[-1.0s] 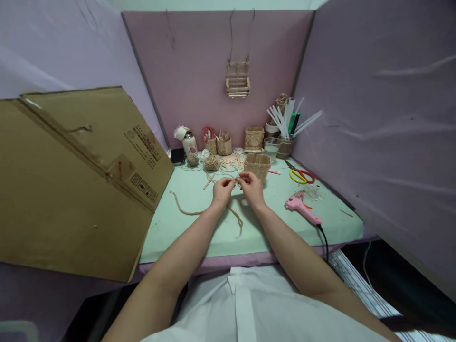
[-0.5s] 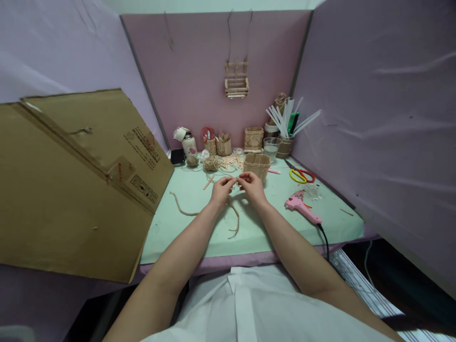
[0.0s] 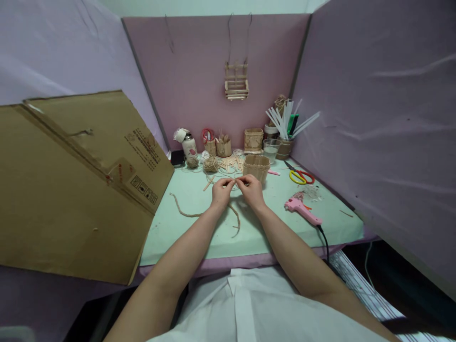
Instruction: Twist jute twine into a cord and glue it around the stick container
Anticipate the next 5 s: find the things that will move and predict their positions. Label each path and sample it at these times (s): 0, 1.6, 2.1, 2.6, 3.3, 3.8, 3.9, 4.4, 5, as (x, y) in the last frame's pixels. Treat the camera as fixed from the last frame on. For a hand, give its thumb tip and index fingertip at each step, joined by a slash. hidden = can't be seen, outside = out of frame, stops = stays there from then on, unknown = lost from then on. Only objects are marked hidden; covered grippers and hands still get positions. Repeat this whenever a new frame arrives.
left hand: (235, 181)/(235, 182) (242, 184)/(242, 188) (237, 181)/(237, 184) (242, 186)/(243, 190) (232, 182)/(235, 183) (235, 183)/(238, 184) (236, 184)/(238, 184) (238, 185)/(240, 187) (237, 182)/(236, 182)
right hand: (238, 179)/(236, 182) (245, 173)/(246, 177) (238, 179)/(235, 179) (246, 177)/(243, 180) (237, 181)/(232, 179) (237, 179)/(238, 181) (237, 178)/(239, 181) (239, 179)/(240, 179) (239, 179)/(241, 176)

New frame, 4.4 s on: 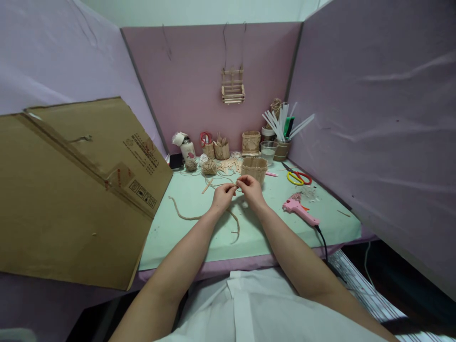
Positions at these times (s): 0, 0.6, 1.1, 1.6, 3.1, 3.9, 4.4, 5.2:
left hand: (237, 186)/(239, 189) (236, 184)/(235, 184) (232, 182)/(232, 183) (234, 183)/(234, 184) (245, 191)/(245, 195) (236, 183)/(239, 181) (243, 186)/(243, 191) (237, 183)/(239, 185)
right hand: (237, 180)/(238, 180) (237, 180)/(239, 178) (237, 182)/(234, 182) (237, 182)/(236, 184) (249, 176)/(250, 179) (247, 170)/(245, 180) (242, 176)/(243, 181) (239, 179)/(241, 188)

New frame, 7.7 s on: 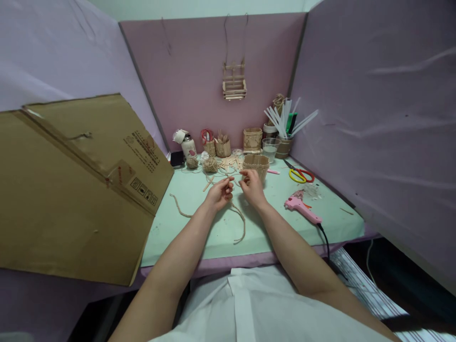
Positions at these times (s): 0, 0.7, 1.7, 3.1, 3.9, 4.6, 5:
right hand: (241, 179)/(240, 176) (240, 177)/(239, 182) (239, 178)/(239, 182) (236, 180)/(235, 181) (236, 181)/(232, 181) (241, 177)/(239, 179) (240, 180)/(241, 172)

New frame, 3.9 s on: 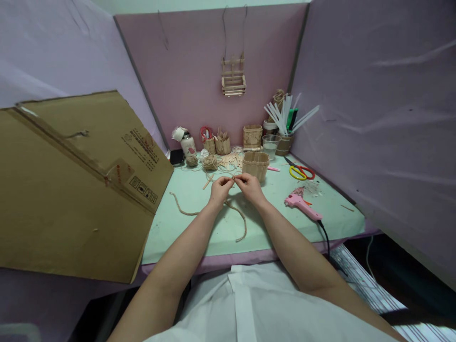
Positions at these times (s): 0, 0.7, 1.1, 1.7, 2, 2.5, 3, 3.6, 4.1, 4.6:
left hand: (234, 181)/(233, 181) (229, 176)/(227, 179) (230, 178)/(229, 179) (231, 178)/(230, 179) (230, 178)/(229, 179) (224, 173)/(220, 177) (231, 176)/(228, 177) (233, 178)/(230, 179) (233, 179)/(228, 176) (233, 178)/(227, 175)
right hand: (235, 178)/(232, 179) (240, 174)/(238, 177) (240, 177)/(241, 170) (240, 176)/(238, 172) (240, 173)/(239, 175) (259, 164)/(258, 170) (233, 180)/(230, 181) (235, 178)/(232, 182) stops

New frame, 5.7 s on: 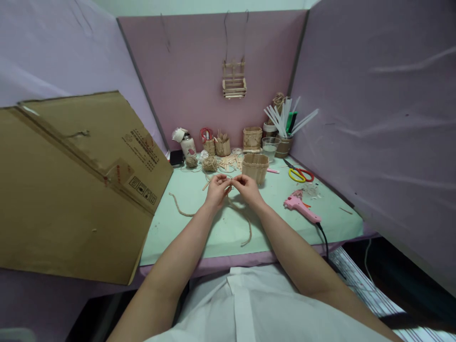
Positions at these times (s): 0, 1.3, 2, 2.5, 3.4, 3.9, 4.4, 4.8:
left hand: (233, 179)/(225, 177) (244, 186)/(241, 190) (237, 181)/(238, 181) (246, 187)/(246, 190) (234, 181)/(236, 181) (237, 181)/(238, 181) (237, 182)/(238, 184) (237, 181)/(236, 184)
right hand: (232, 180)/(233, 182) (245, 173)/(246, 176) (237, 174)/(236, 182) (242, 173)/(245, 181) (237, 179)/(235, 181) (236, 178)/(239, 178) stops

